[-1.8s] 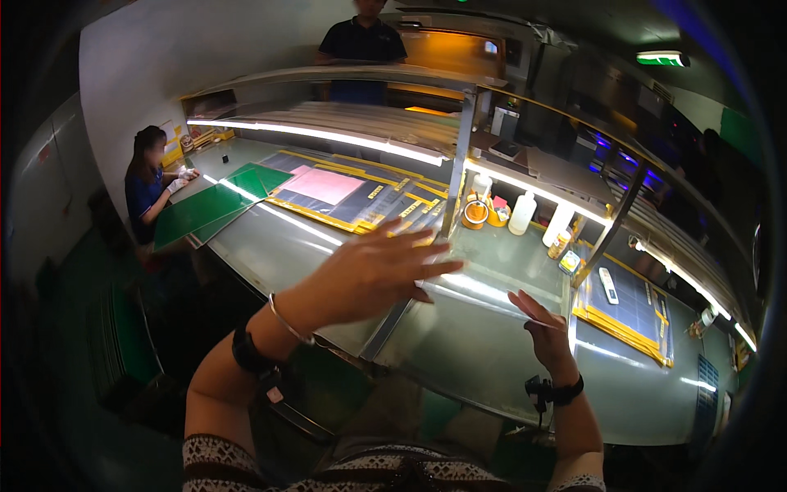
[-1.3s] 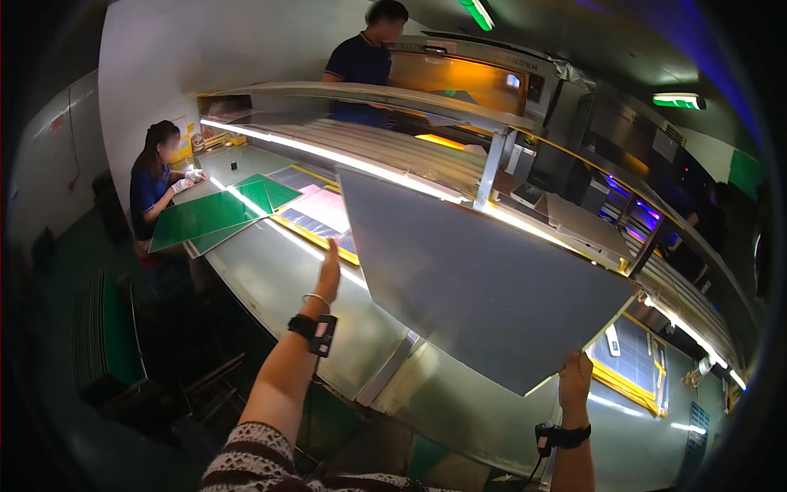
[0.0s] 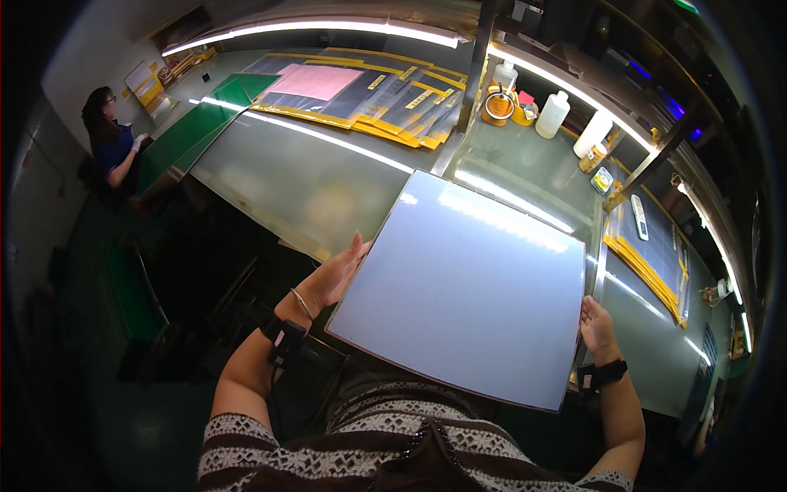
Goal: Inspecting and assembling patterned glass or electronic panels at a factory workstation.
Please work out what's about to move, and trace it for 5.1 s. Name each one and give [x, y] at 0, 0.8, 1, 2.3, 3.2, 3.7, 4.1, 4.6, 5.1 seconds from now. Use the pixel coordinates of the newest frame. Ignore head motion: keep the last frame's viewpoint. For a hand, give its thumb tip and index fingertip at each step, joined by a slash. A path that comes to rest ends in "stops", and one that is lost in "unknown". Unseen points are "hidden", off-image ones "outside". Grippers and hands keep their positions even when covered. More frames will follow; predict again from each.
large pale blue-grey panel: [467, 290] [469, 284] [478, 285] [447, 229] [445, 222] [448, 229] stops
left hand: [357, 234]/[386, 245] [366, 238]/[389, 245] [376, 256]/[383, 247] [430, 237]/[419, 225] stops
right hand: [588, 299]/[577, 295] [560, 382]/[553, 380] [566, 379]/[560, 377] [486, 262]/[484, 268] [468, 262]/[466, 268] [468, 265]/[465, 272] stops

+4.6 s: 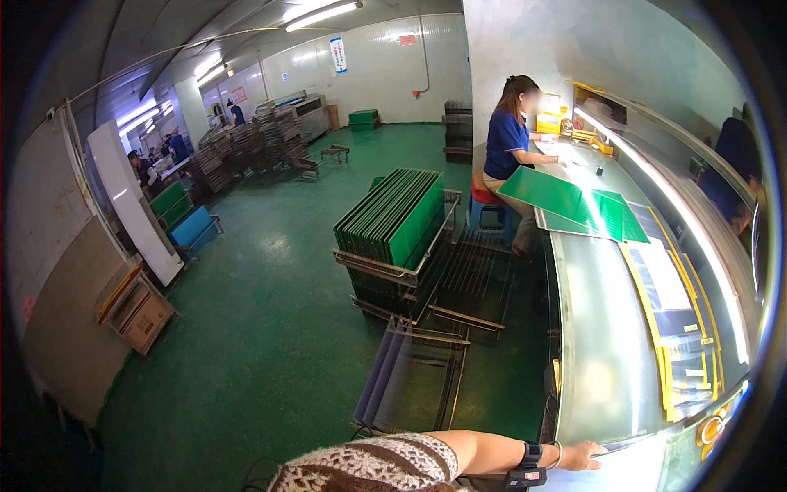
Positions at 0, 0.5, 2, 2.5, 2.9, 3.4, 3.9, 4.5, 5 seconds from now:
large pale blue-grey panel: [615, 476] [613, 477] [612, 478] [610, 480] [612, 479] [613, 478] [619, 467] [621, 464] outside

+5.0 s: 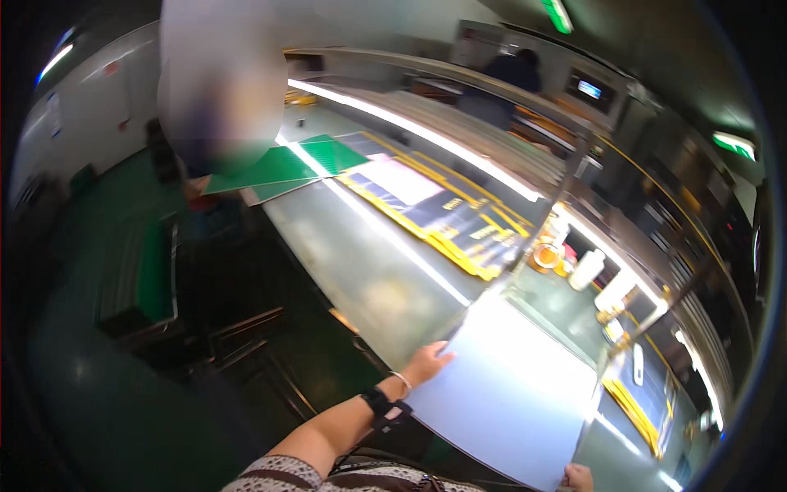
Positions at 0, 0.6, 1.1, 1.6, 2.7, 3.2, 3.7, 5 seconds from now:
left hand: [453, 355]/[447, 344] [459, 357]/[450, 350] [457, 350]/[448, 350] [448, 336]/[443, 326] [401, 322]/[390, 301] unknown
right hand: [574, 466]/[564, 467] [572, 470]/[566, 478] [567, 470]/[561, 472] [567, 472]/[570, 465] [583, 462]/[587, 459] [574, 473]/[586, 465] [560, 480]/[564, 481] [557, 488]/[549, 491]

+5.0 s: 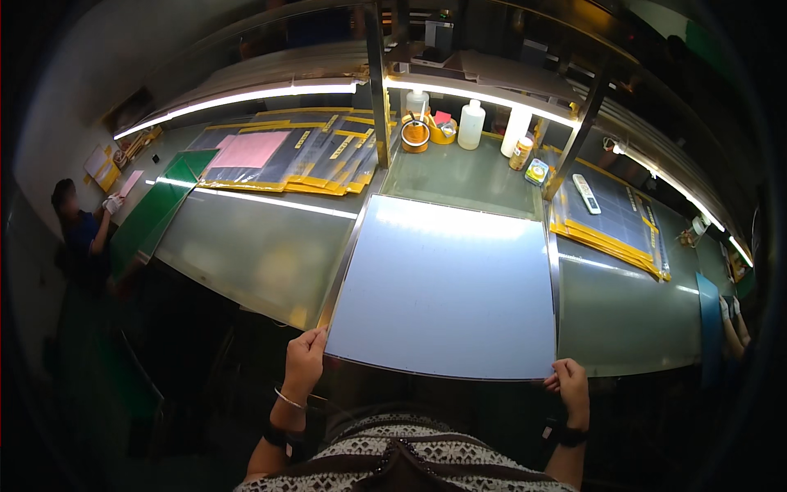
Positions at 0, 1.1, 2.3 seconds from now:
left hand: [324, 332]/[331, 328] [322, 329]/[321, 327] [320, 319]/[308, 299]
right hand: [559, 363]/[553, 370] [563, 356]/[557, 366] [537, 349]/[545, 355]

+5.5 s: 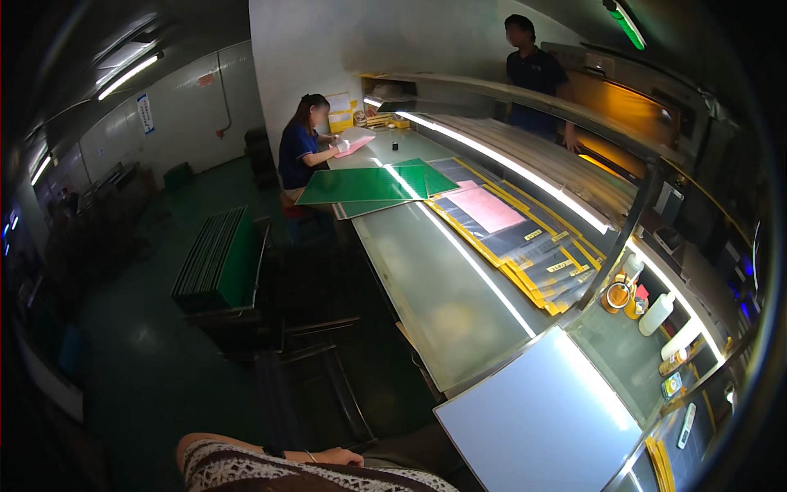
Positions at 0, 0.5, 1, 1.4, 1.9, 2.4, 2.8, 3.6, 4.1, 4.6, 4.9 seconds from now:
left hand: [355, 471]/[359, 469] [354, 470]/[353, 471] [362, 466]/[360, 466] [362, 471]/[363, 470] [357, 469]/[353, 470] [361, 474]/[355, 477] [361, 471]/[357, 472] [391, 470]/[398, 469] [419, 471]/[419, 470] [425, 477]/[425, 476] [425, 483]/[427, 482]

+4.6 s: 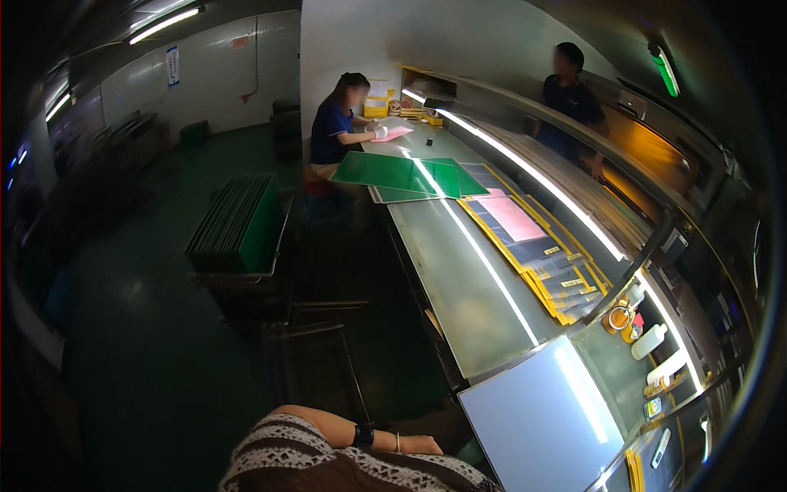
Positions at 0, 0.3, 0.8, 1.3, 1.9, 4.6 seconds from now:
left hand: [433, 462]/[432, 461] [433, 467]/[433, 467] [417, 451]/[413, 447] [433, 457]/[430, 453] [426, 464]/[433, 463] [464, 310]/[455, 291]

